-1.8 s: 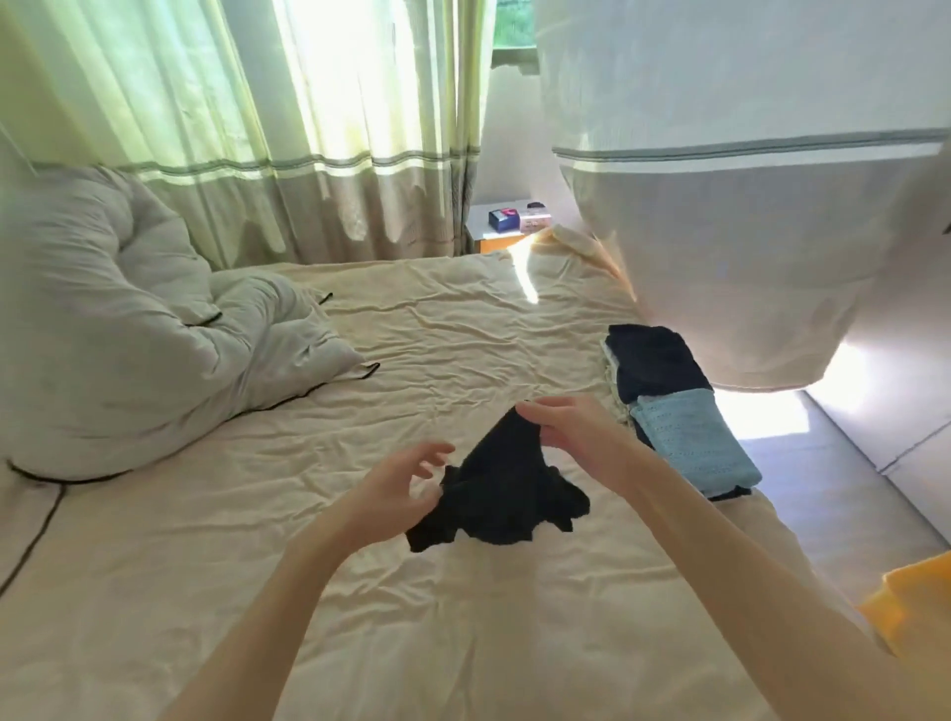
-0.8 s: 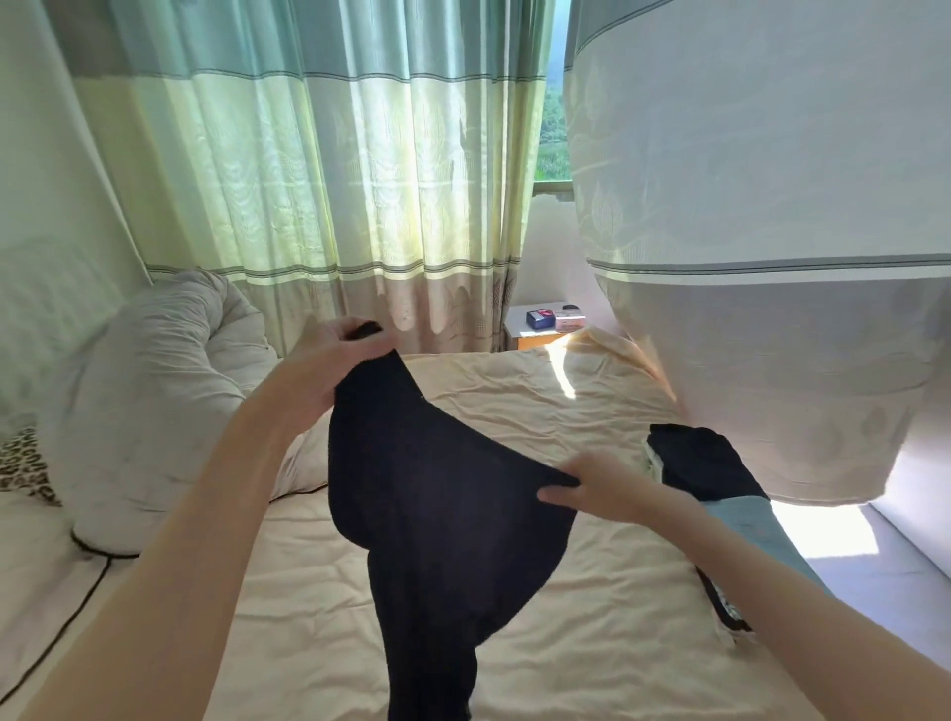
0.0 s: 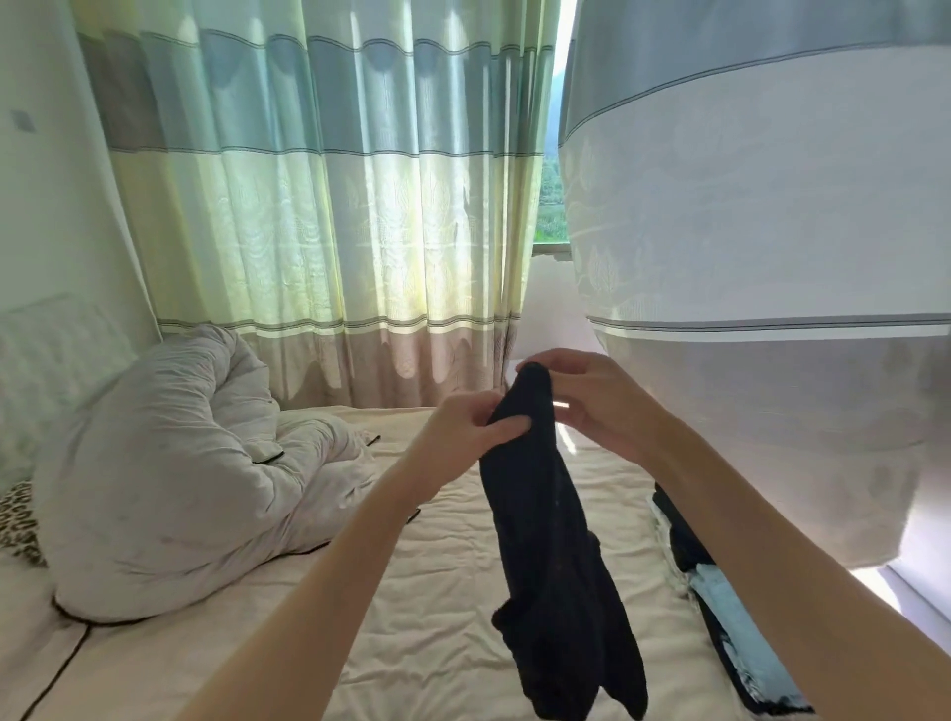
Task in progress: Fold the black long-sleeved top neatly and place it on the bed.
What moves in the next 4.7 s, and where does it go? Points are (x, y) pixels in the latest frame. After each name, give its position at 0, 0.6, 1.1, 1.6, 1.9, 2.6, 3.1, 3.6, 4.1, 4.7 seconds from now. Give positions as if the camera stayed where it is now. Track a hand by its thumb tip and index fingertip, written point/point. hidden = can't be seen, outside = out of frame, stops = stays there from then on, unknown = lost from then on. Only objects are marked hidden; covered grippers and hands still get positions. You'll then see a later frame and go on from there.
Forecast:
black long-sleeved top: (556, 565) (492, 564) (504, 531) (464, 528) (458, 543) (526, 642) outside hidden outside outside
left hand: (526, 420)/(525, 415) (473, 419)/(494, 415) (406, 332)/(406, 344) (304, 376)/(322, 391) (292, 376)/(306, 383) (298, 481)/(305, 477) (233, 697)/outside unknown
right hand: (524, 378)/(513, 374) (556, 458)/(552, 454) (563, 451)/(561, 443) (604, 385)/(593, 380) (575, 403)/(585, 417) (641, 486)/(639, 488) (740, 602)/(743, 606) outside/(949, 677) (517, 566)/(543, 572) (463, 587)/(478, 600)

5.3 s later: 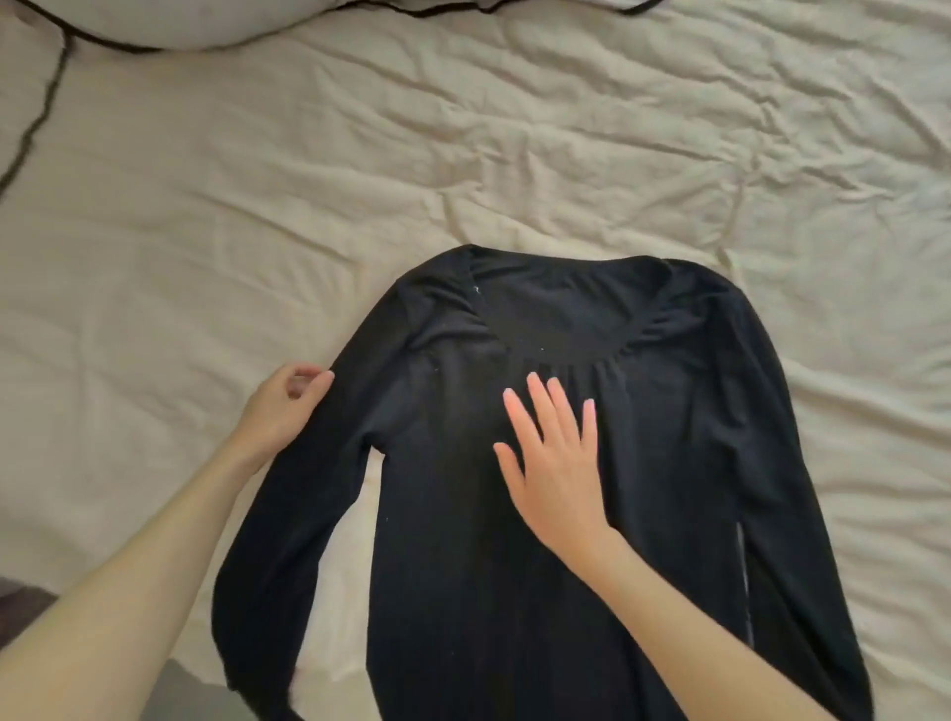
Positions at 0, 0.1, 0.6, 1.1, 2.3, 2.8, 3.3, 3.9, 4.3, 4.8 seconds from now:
black long-sleeved top: (557, 543) (560, 539) (541, 561) (443, 617) (354, 683) (413, 660) outside (534, 622) (551, 565) (553, 539)
left hand: (330, 372)/(326, 373) (298, 431)/(295, 429) (187, 620)/(191, 581) (85, 661)/(92, 664) outside outside outside outside outside (379, 674)/(363, 652)
right hand: (502, 447)/(514, 394) (453, 527)/(460, 466) (369, 630)/(396, 566) (174, 621)/(188, 619) (128, 718)/outside outside outside outside outside outside

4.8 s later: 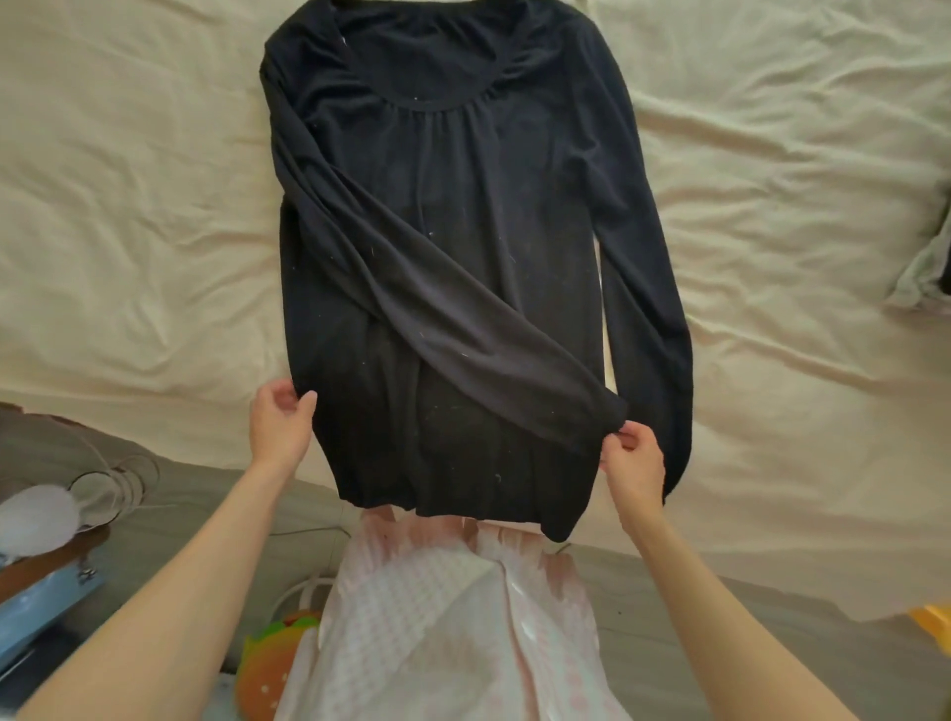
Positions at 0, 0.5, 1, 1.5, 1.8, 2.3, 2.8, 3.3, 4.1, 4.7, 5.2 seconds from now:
black long-sleeved top: (446, 268) (437, 273) (437, 278) (447, 273) (463, 275) (454, 274) (441, 271) (443, 269) (445, 278) (445, 247) (447, 258)
left hand: (309, 391)/(296, 385) (223, 440)/(233, 442) (306, 472)/(281, 463) (540, 418)/(555, 415) (580, 437)/(590, 413) (485, 375)/(511, 373) (330, 401)/(342, 390) (317, 412)/(330, 403) (543, 120)/(558, 117) (570, 62)/(571, 72) (502, 202)/(492, 205)
right hand: (611, 432)/(615, 423) (627, 470)/(622, 468) (645, 471)/(680, 479) (656, 457)/(660, 467) (656, 462)/(633, 450) (589, 281)/(556, 288) (568, 282)/(558, 282) (555, 201)/(541, 206) (571, 184)/(557, 196) (620, 188)/(607, 188) (518, 249)/(511, 257)

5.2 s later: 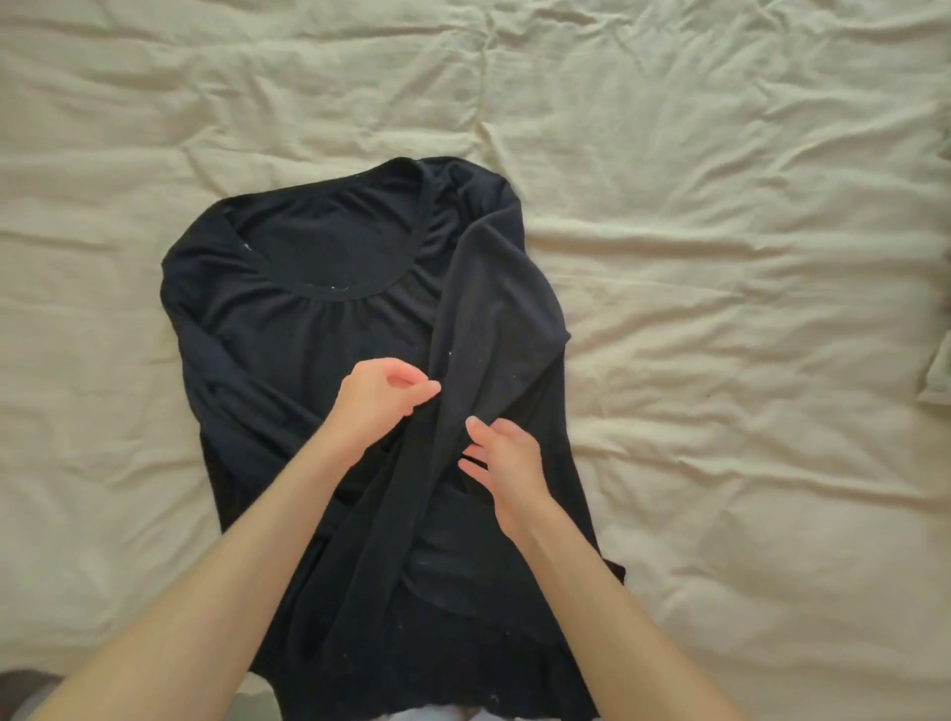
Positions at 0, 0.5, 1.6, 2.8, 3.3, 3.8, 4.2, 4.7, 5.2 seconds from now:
black long-sleeved top: (386, 453) (388, 455) (360, 479) (355, 486) (351, 473) (343, 457) (336, 448) (322, 447) (358, 457)
left hand: (436, 381)/(427, 383) (368, 401)/(376, 409) (269, 589)/(301, 588) (213, 597)/(225, 583) (187, 431)/(191, 436) (157, 445)/(169, 451) (185, 422)/(192, 419) (184, 445)/(194, 445) (252, 511)/(255, 510)
right hand: (467, 422)/(462, 428) (464, 434)/(454, 441) (371, 554)/(349, 554) (388, 535)/(385, 548) (178, 358)/(213, 360) (217, 311)/(231, 331) (153, 299)/(167, 289) (192, 329)/(198, 341) (318, 384)/(321, 393)

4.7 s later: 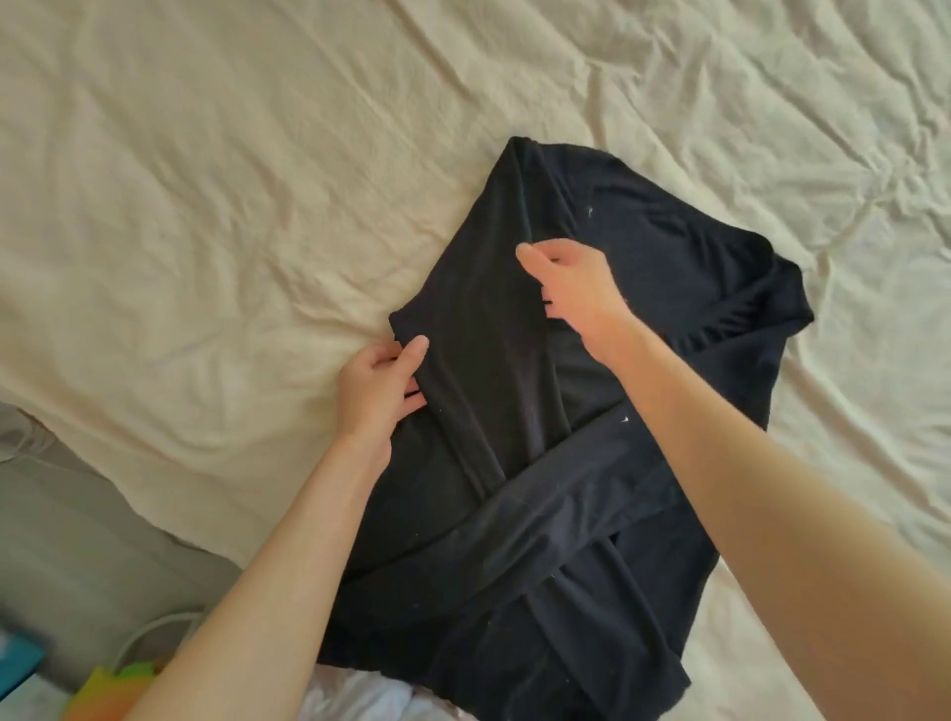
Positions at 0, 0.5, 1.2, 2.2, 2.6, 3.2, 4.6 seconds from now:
black long-sleeved top: (562, 439) (566, 461) (555, 499) (536, 551) (525, 555) (594, 702) (620, 368)
left hand: (420, 338)/(416, 340) (432, 439)/(436, 441) (315, 650)/(311, 625) (237, 706)/(243, 717) outside/(221, 706) outside (434, 420)/(424, 414)
right hand: (515, 245)/(514, 261) (586, 378)/(574, 384) (654, 671)/(649, 687) outside outside outside (717, 540)/(696, 527)

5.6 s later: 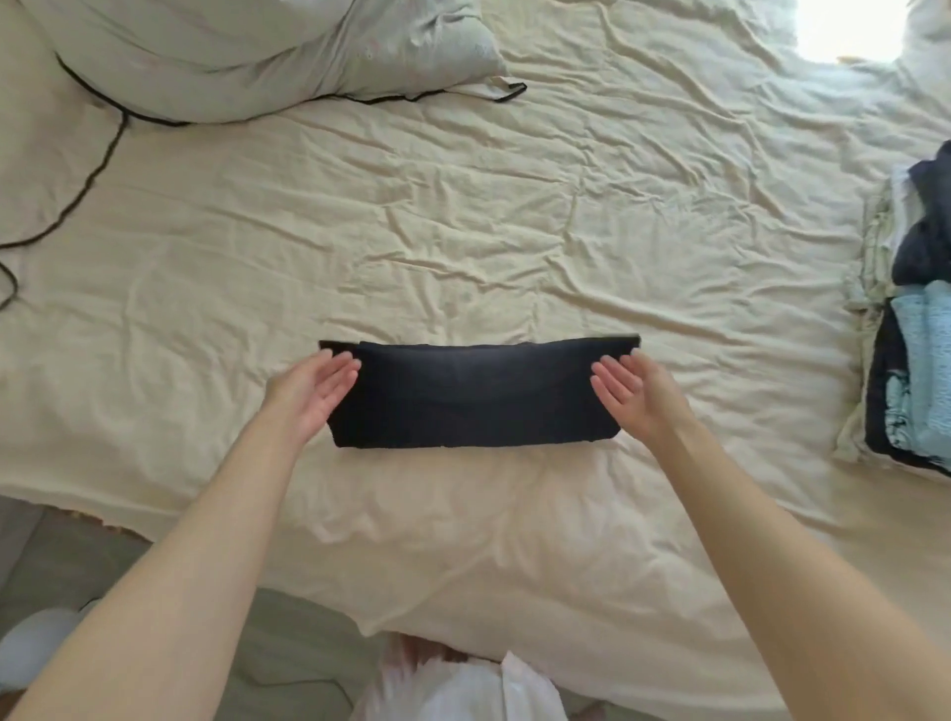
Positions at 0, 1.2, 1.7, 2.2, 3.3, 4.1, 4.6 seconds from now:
black long-sleeved top: (478, 394) (517, 359) (548, 376) (553, 380) (553, 392) outside outside
left hand: (335, 356)/(339, 357) (493, 327)/(480, 311) (507, 429)/(519, 416) (540, 372)/(540, 340) (510, 352)/(502, 359) (764, 659)/(747, 639) outside
right hand: (625, 354)/(610, 358) (571, 345)/(542, 352) (596, 388)/(599, 385) (559, 367)/(562, 334) (592, 382)/(596, 385) outside outside

